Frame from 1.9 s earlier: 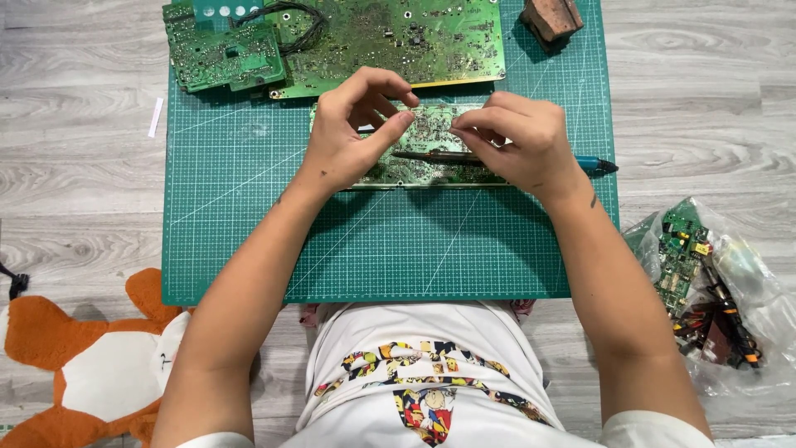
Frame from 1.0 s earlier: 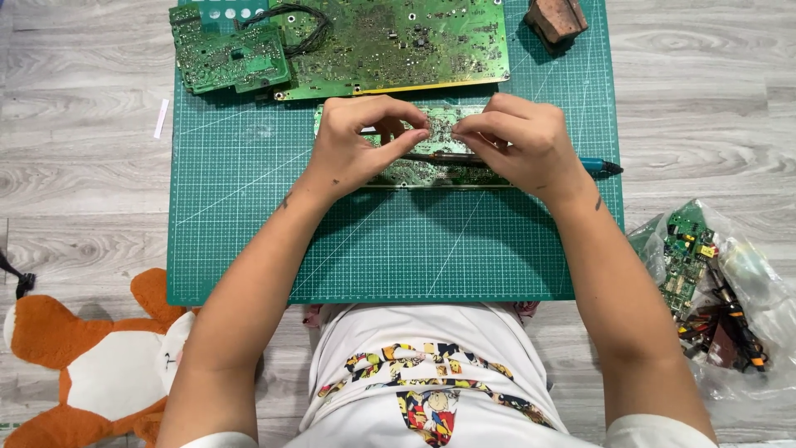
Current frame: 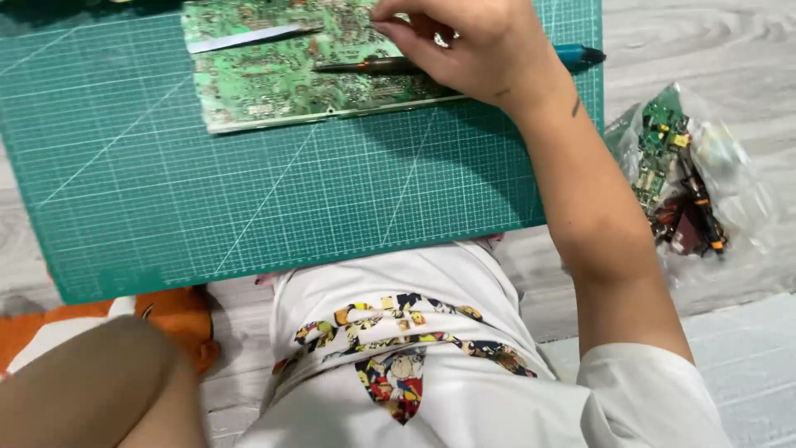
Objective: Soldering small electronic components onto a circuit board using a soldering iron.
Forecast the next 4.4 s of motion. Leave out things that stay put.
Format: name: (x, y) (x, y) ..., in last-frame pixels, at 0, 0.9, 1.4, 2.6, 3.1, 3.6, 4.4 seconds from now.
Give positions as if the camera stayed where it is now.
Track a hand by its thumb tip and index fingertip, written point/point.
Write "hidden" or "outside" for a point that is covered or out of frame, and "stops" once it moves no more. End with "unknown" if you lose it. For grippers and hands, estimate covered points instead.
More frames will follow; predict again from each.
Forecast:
silver metal tweezers: (255, 37) (255, 37) (255, 37) (297, 50) (291, 24) (323, 71) (284, 34)
narrow light green circuit board: (342, 56) (342, 56) (342, 56) (342, 56) (342, 56) (370, 100) (371, 113)
left hand: (216, 77)/(217, 82) (195, 159)/(200, 151) (125, 106)/(134, 81) (302, 47)/(296, 43) (284, 15)/(278, 16) (330, 50)/(321, 36) (297, 21)/(316, 3)

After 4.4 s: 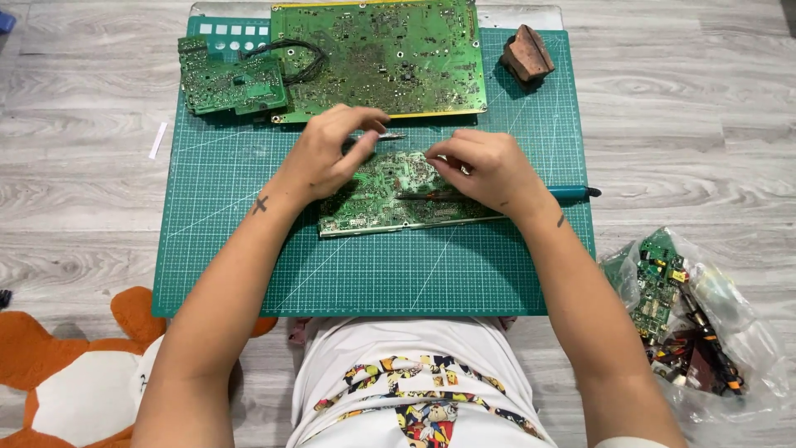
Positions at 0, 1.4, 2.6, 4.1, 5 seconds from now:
silver metal tweezers: (367, 137) (367, 124) (370, 142) (371, 147) (370, 155)
teal-handled soldering iron: (460, 194) (460, 194) (460, 194) (460, 194) (495, 189)
left hand: (373, 131)/(386, 122) (363, 127)/(371, 123) (373, 145)/(383, 138) (372, 147)/(378, 148) (363, 154)/(363, 154)
right hand: (436, 157)/(430, 154) (444, 145)/(439, 143) (438, 149)/(432, 151) (432, 152)/(426, 152) (526, 198)/(526, 190)

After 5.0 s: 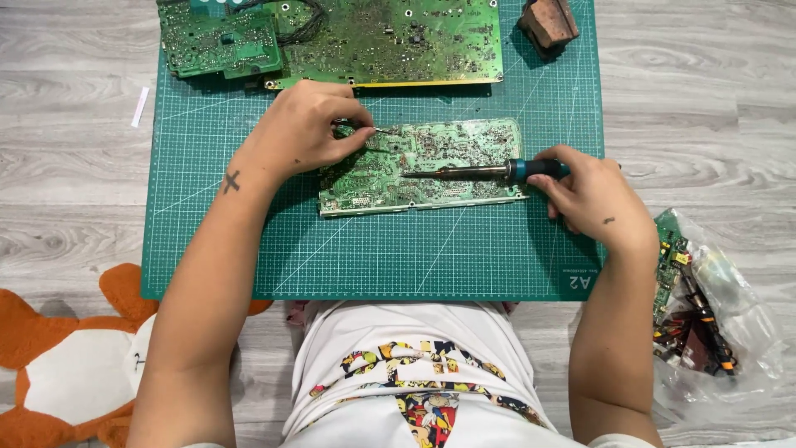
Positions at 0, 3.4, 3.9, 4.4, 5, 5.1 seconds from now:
silver metal tweezers: (371, 129) (346, 96) (351, 97) (361, 101) (395, 139) (392, 137)
teal-handled soldering iron: (507, 171) (486, 170) (484, 166) (489, 162) (542, 159) (542, 159)
left hand: (364, 128)/(364, 127) (353, 103)/(353, 98) (355, 104)/(355, 102) (364, 109)/(364, 105) (389, 136)/(396, 135) (390, 136)/(398, 136)

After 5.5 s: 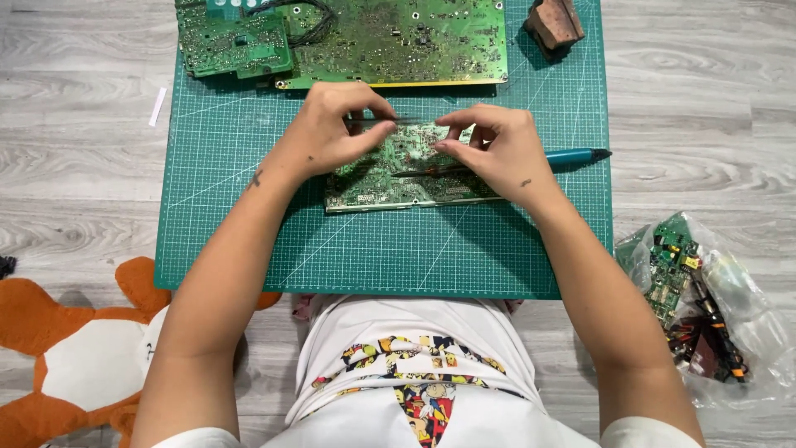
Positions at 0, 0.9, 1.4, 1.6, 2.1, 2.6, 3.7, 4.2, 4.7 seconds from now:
silver metal tweezers: (373, 119) (333, 120) stops
left hand: (392, 124)/(393, 115) (418, 140)/(423, 140) (419, 145)/(424, 145) (421, 149)/(427, 146) (426, 153)/(429, 150) (426, 154)/(427, 151) (422, 152)/(418, 146) (415, 156)/(413, 150) (421, 158)/(428, 149)
right hand: (440, 147)/(436, 124) (443, 135)/(437, 129) (440, 143)/(433, 134) (442, 145)/(436, 141) (440, 154)/(438, 152) (441, 150)/(437, 151) (431, 152)/(436, 149) (434, 154)/(440, 155) (434, 157)/(439, 156)

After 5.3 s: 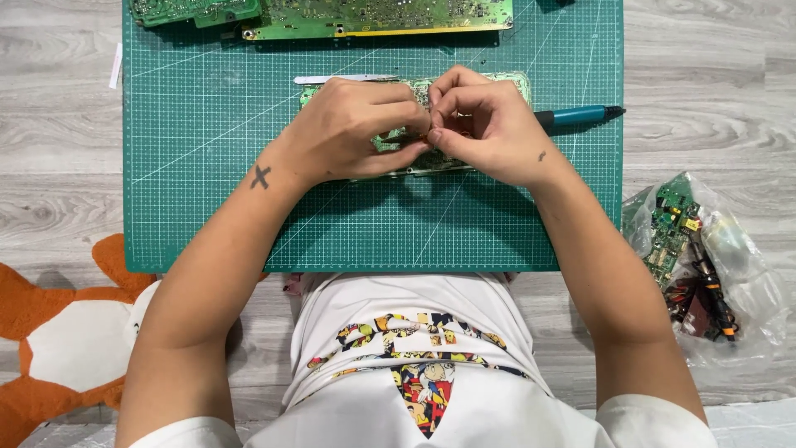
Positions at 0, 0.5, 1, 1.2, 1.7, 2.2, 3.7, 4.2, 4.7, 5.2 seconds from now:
right hand: (431, 138)/(434, 138) (430, 144)/(430, 144) (432, 145)/(433, 142) (434, 144)/(437, 140) (434, 144)/(435, 139) (435, 137)/(437, 125) (435, 127)/(437, 123) (432, 135)/(440, 118) (432, 141)/(440, 133) (428, 142)/(440, 133)

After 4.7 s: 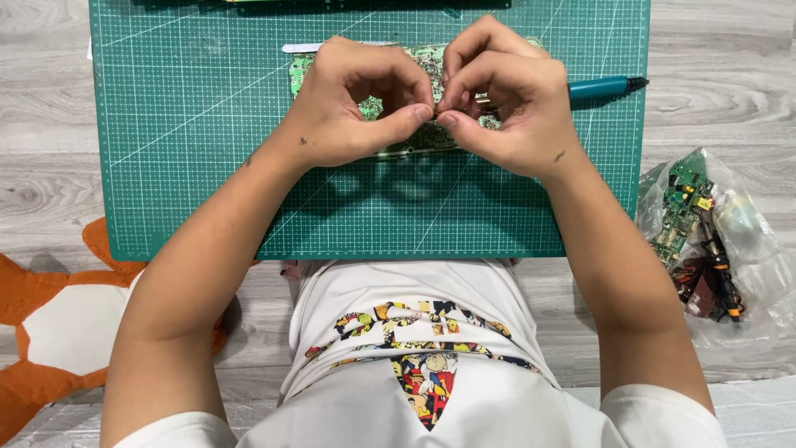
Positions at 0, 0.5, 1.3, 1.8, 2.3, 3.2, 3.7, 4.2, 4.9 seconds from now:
tiny electronic component: (435, 116) (437, 111) (436, 102) (432, 112) (431, 116) (439, 102) (443, 99) (443, 100) (444, 107)
left hand: (424, 116)/(422, 110) (427, 116)/(425, 110) (427, 110)/(413, 86) (426, 121)/(418, 87) (424, 125)/(400, 81) (426, 110)/(410, 73) (436, 109)/(426, 93) (434, 109)/(434, 98) (430, 115)/(428, 101)
right hand: (438, 119)/(447, 110) (434, 120)/(447, 110) (443, 106)/(457, 98) (441, 111)/(444, 104) (438, 119)/(441, 108) (446, 108)/(456, 93) (445, 94)/(456, 91) (445, 94)/(453, 88) (452, 99)/(459, 101)

